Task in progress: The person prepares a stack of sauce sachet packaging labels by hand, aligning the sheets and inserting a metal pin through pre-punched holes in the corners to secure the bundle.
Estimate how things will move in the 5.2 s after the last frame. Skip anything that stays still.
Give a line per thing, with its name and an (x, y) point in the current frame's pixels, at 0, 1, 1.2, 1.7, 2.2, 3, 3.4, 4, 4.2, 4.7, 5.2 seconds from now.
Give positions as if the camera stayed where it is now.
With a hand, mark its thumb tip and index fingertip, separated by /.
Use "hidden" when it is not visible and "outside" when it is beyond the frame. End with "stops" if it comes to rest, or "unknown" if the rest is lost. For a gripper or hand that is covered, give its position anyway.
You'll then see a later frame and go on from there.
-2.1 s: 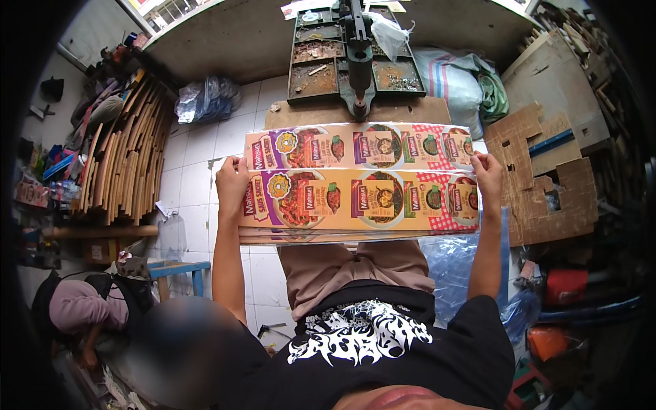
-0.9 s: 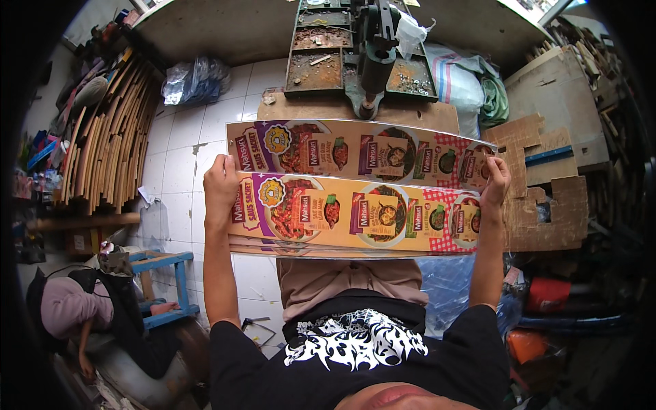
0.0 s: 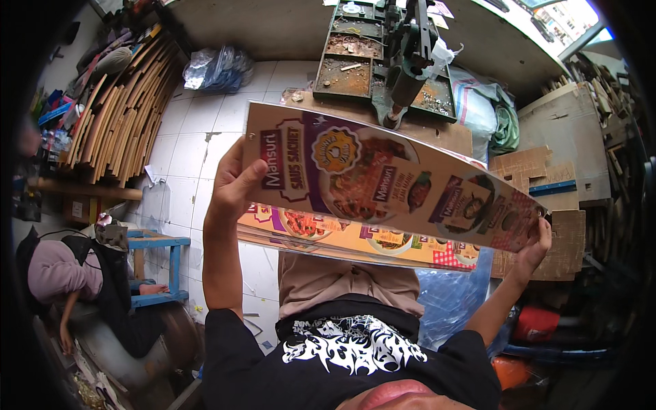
printed sauce sachet label sheet: (395, 182) (391, 259) (389, 260) (387, 259) (388, 255) (385, 256) (385, 256) (381, 263) stops
bent metal hook pin: hidden (398, 226) (399, 225) (400, 224) (402, 218) (394, 221) (393, 221) (389, 230) (388, 234) (390, 231) (383, 234)
left hand: (261, 161)/(269, 132) (371, 239)/(380, 209) (373, 241)/(382, 214) (371, 237)/(379, 214) (370, 234)/(378, 211) (373, 236)/(383, 215) (373, 239)/(383, 215) (368, 249)/(378, 217) (367, 252)/(382, 213) (367, 251)/(378, 216) (366, 256)/(379, 214)
right hand: (545, 221)/(542, 220) (401, 236)/(410, 231) (400, 231)/(410, 227) (401, 226)/(410, 226) (404, 219)/(410, 212) (399, 228)/(400, 214) (400, 229)/(401, 216) (402, 238)/(396, 220) (399, 237)/(393, 224) (398, 232)/(396, 221) (401, 235)/(390, 225)

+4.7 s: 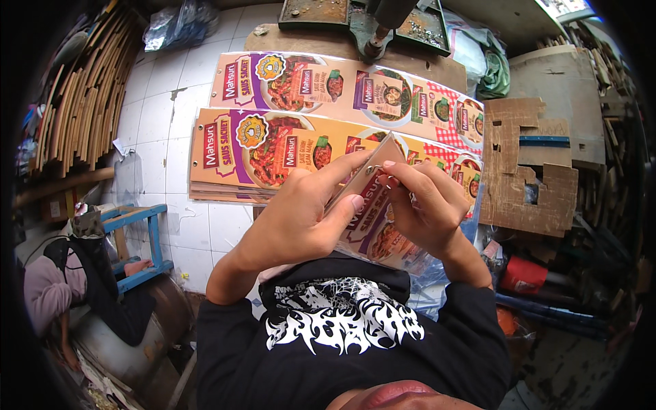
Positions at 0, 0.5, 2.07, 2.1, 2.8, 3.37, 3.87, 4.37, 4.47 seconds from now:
printed sauce sachet label sheet: (375, 217) (373, 222) (343, 275) (342, 275) (346, 281) (345, 284) stops
bent metal hook pin: (383, 176) (374, 180) (368, 244) (366, 247) (357, 250) (357, 254) (362, 259) (363, 253) (362, 253)
left hand: (354, 202)/(367, 157) (353, 209)/(369, 155) (331, 267)/(333, 239) (328, 273)/(332, 240) (334, 265)/(340, 237) (334, 272)/(342, 240) stops
right hand: (392, 177)/(391, 164) (395, 181)/(384, 168) (352, 252)/(352, 233) (350, 255)/(350, 236) (345, 256)/(344, 244) (344, 258)/(342, 252) (350, 262)/(347, 256) (346, 257)/(344, 249) (345, 257)/(344, 250)

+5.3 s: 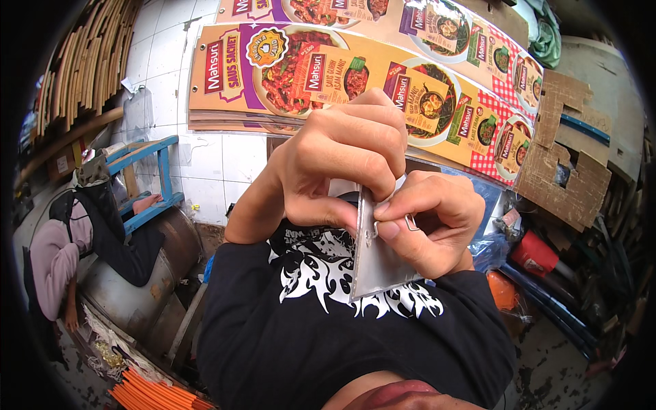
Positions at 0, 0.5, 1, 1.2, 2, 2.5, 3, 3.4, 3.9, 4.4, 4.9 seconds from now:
printed sauce sachet label sheet: (377, 260) (381, 257) (374, 259) (371, 260) (431, 146) (408, 130) (450, 121) (462, 123) (467, 128) stops
bent metal hook pin: (402, 219) (401, 213) (399, 221) (399, 223) (527, 178) (433, 121) (427, 130) (440, 136) (444, 157) (433, 143) (429, 143)
left hand: (364, 248)/(375, 194) (362, 245)/(376, 191) (360, 241)/(375, 189) (358, 240)/(373, 188) (397, 91)/(379, 90) (370, 128)/(369, 97) (400, 145)/(406, 106) (410, 150)/(419, 108) (415, 159)/(422, 111) (417, 158)/(427, 114) (414, 150)/(417, 117)
right hand: (381, 221)/(379, 214) (380, 221)/(378, 214) (379, 219)/(380, 207) (379, 216)/(379, 208) (503, 174)/(509, 159) (421, 123)/(432, 113) (420, 127)/(442, 124) (430, 133)/(453, 130) (437, 147)/(459, 134) (443, 155)/(449, 136) (448, 159)/(447, 135)

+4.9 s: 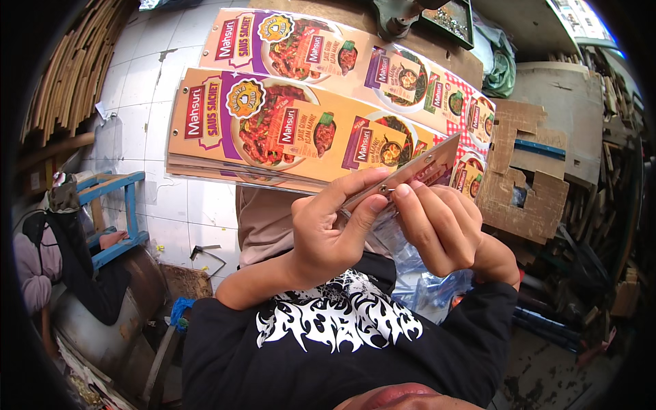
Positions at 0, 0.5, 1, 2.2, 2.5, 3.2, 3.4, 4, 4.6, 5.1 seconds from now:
printed sauce sachet label sheet: (422, 174) (429, 198) (418, 183) (348, 296) (348, 298) (347, 304) (346, 308) (342, 310) (339, 318) (347, 296)
bent metal hook pin: (391, 192) (389, 196) (388, 199) (360, 251) (357, 256) (358, 264) (361, 270) (357, 281) (358, 290) (376, 278)
left hand: (377, 199)/(380, 170) (385, 230)/(390, 201) (381, 215)/(378, 182) (323, 260)/(345, 189) (324, 260)/(345, 187) (324, 267)/(347, 196) (325, 272)/(350, 202) (329, 283)/(332, 269) (333, 278)/(317, 283) (328, 266)/(323, 270)
right hand: (407, 204)/(406, 184) (410, 222)/(410, 217) (407, 207)/(404, 197) (353, 251)/(355, 242) (352, 251)/(355, 244) (348, 263)/(354, 256) (351, 269)/(358, 262) (347, 278)/(355, 269) (341, 291)/(354, 278) (356, 285)/(370, 270)

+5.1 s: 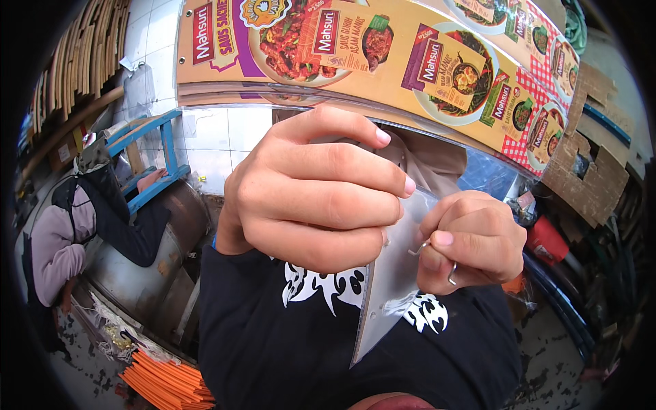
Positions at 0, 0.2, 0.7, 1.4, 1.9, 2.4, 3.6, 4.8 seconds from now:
printed sauce sachet label sheet: (393, 277) (389, 282) (385, 290) (393, 281) (391, 278) (383, 277) stops
bent metal hook pin: (437, 254) (423, 252) (420, 264) (428, 251) (423, 242) (417, 238) (412, 233) (410, 227)
left hand: (372, 228)/(364, 235) (375, 236)/(371, 236) (380, 239)/(375, 241) (373, 229)/(371, 231) (370, 227)/(368, 225) (361, 223)/(359, 212) (361, 214)/(359, 215) (361, 234)/(361, 213)
right hand: (408, 258)/(431, 242) (396, 244)/(420, 232) (392, 263)/(416, 248) (400, 249)/(425, 238) (396, 236)/(419, 227) (392, 230)/(408, 225) (392, 222)/(406, 215) (388, 218)/(403, 212)

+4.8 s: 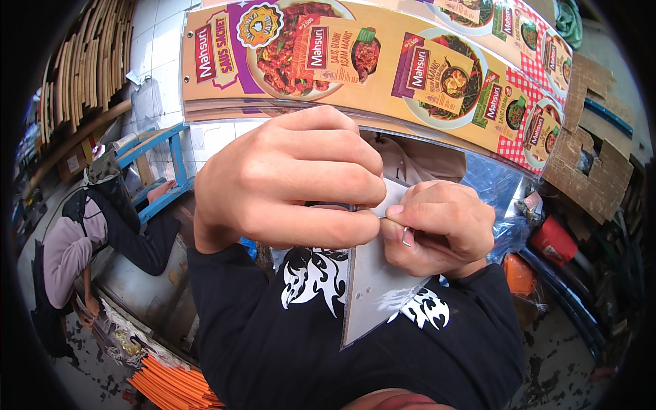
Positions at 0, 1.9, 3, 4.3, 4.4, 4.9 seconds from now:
printed sauce sachet label sheet: (374, 272) (376, 266) (377, 258) (378, 252) (379, 252) (374, 255)
bent metal hook pin: (400, 228) (398, 216) (407, 231) (415, 185) stops
left hand: (352, 234)/(351, 215) (360, 219)/(352, 199) (354, 213)/(341, 203) (338, 208)/(348, 191) (336, 209)/(344, 196) (341, 211)/(342, 200)
right hand: (379, 220)/(391, 214) (378, 207)/(392, 200) (396, 226)/(409, 221) (398, 185)/(408, 181) stops

